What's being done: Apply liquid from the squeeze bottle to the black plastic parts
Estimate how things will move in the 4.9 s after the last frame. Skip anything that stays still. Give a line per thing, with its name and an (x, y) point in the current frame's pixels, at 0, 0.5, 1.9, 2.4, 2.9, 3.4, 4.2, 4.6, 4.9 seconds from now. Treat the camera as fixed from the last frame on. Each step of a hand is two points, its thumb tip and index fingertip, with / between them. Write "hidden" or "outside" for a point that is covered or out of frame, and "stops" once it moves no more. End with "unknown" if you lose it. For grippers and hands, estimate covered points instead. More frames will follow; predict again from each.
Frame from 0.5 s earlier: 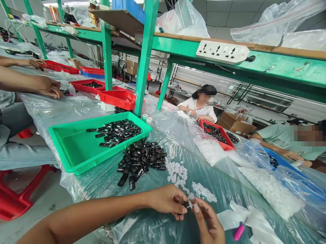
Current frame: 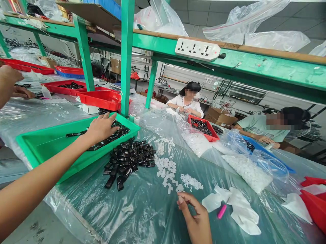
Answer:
glossy black plastic part: hidden hidden (173, 177) (172, 176) (170, 189) (166, 185) (168, 197) (170, 194) (171, 190)
pink-handled pick tool: (222, 211) (222, 211) (222, 211) (222, 211) (222, 211) (222, 211) (221, 210) (259, 194) (235, 215)
translucent squeeze bottle: (212, 201) (212, 201) (212, 201) (211, 200) (210, 200) (208, 195) stops
left hand: (121, 126)/(120, 115) (153, 168)/(155, 166) (176, 174)/(174, 174) (175, 172)/(175, 174) (176, 195)/(178, 193) (174, 193)/(178, 190) (172, 205)/(180, 202) (176, 198)/(180, 196) (176, 195)/(180, 192)
right hand: (180, 199)/(177, 196) (178, 201)/(174, 199) (217, 204)/(218, 189) (206, 204)/(207, 202) (210, 201)/(211, 189) (234, 197)/(233, 201) (231, 206)/(226, 207) (259, 196)/(268, 196) (230, 207)/(222, 199)

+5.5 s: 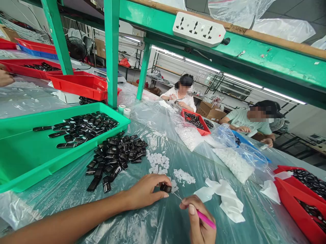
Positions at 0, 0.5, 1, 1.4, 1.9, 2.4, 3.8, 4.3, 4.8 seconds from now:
glossy black plastic part: (166, 188) (164, 188) (161, 190) (160, 191) (160, 193) (165, 187) (165, 189) stops
pink-handled pick tool: (202, 216) (197, 216) (178, 226) (175, 227) (179, 221) (205, 207) (193, 205) (196, 204) (198, 204)
small white plastic insert: hidden hidden hidden hidden (167, 194) (160, 203) stops
left hand: (169, 195)/(172, 188) (169, 195)/(171, 190) (166, 196)/(167, 192) (165, 199)/(167, 192) (163, 202)/(167, 188) (170, 193)/(173, 186) (169, 197)/(174, 168) (169, 198)/(174, 169) (171, 199)/(174, 186)
right hand: (192, 205)/(184, 209) (186, 204)/(179, 207) (172, 211)/(166, 208) (169, 210)/(165, 207) (174, 209)/(169, 210) (197, 198)/(191, 197) (190, 195)/(183, 198) unknown

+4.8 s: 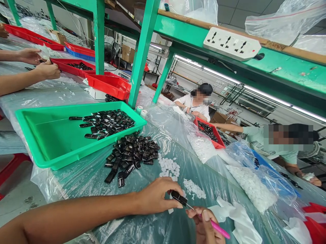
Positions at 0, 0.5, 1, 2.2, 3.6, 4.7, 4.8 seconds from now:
glossy black plastic part: (179, 198) (181, 196) (181, 197) (181, 198) (178, 204) (175, 216) (175, 217)
pink-handled pick tool: (214, 221) (216, 221) (214, 219) (215, 224) (223, 241) (207, 239) (205, 239)
left hand: (184, 209)/(187, 196) (186, 206)/(189, 194) (186, 206)/(189, 192) (186, 205)/(190, 194) (177, 213)/(185, 208) (173, 223)/(185, 225) (174, 223)/(185, 224)

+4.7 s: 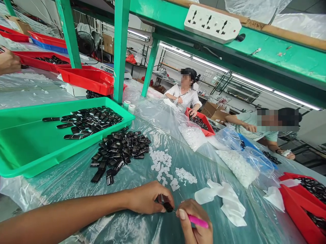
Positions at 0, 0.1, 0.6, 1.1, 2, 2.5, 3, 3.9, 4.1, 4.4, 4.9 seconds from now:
glossy black plastic part: (166, 205) (166, 205) (166, 205) (166, 205) (166, 207) (166, 208) (172, 198) (165, 175) stops
pink-handled pick tool: (195, 220) (193, 220) (194, 220) (194, 217) (191, 221) (192, 220) (233, 234) (221, 199) stops
left hand: (164, 210)/(175, 211) (165, 211)/(175, 210) (165, 212)/(176, 212) (165, 212)/(176, 213) (164, 212)/(176, 214) (164, 214)/(177, 214) (173, 209)/(180, 203) (168, 167)/(170, 178) (166, 164)/(168, 176) (166, 165)/(170, 172) (167, 165)/(171, 174)
right hand: (182, 211)/(179, 220) (181, 211)/(177, 221) (181, 210)/(177, 220) (181, 208)/(178, 218) (179, 212)/(176, 222) (179, 212)/(177, 222) (217, 210)/(210, 205) (188, 195)/(186, 188) (171, 198)/(168, 198) (169, 200)/(165, 191) (168, 200)/(160, 193)

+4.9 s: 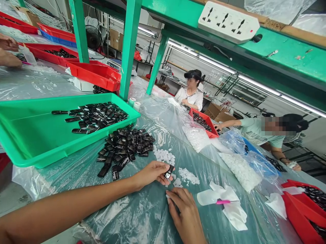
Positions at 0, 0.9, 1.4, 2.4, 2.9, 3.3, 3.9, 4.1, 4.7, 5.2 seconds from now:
glossy black plastic part: (170, 171) (176, 193) (177, 191) (175, 190) stops
translucent squeeze bottle: (208, 197) (208, 197) (208, 197) (210, 190) (203, 198) (199, 194) (200, 200) stops
small white plastic insert: (168, 197) (182, 191) hidden hidden hidden hidden hidden hidden hidden hidden
left hand: (173, 165)/(176, 173) (180, 197)/(181, 203) (181, 196)/(184, 204) (178, 201)/(180, 193) (177, 200)/(180, 191) (178, 197)/(179, 188) (177, 198)/(178, 190) stops
right hand: (171, 199)/(164, 191) (187, 193)/(184, 186) (183, 196)/(180, 185) (209, 191)/(209, 183) (209, 191)/(199, 186) (209, 189)/(197, 189) (202, 194)/(197, 191) (203, 196)/(199, 192) stops

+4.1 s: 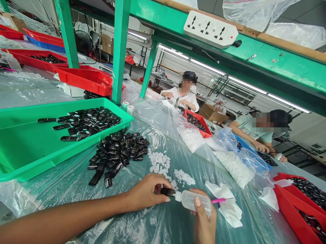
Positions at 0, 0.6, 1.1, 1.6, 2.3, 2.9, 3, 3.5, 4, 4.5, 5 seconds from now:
translucent squeeze bottle: (195, 202) (194, 204) (194, 202) (193, 203) (192, 205) (193, 206) (193, 206) (192, 208) (196, 200) (192, 206) (197, 197)
right hand: (196, 196)/(193, 193) (195, 198)/(193, 195) (194, 198)/(193, 194) (193, 199)/(192, 195) (190, 201)/(191, 196) (190, 201)/(191, 198) (190, 201)/(191, 197) (186, 203)/(190, 200) (202, 193)/(193, 191) (188, 204)/(191, 197) (202, 195)/(194, 186)

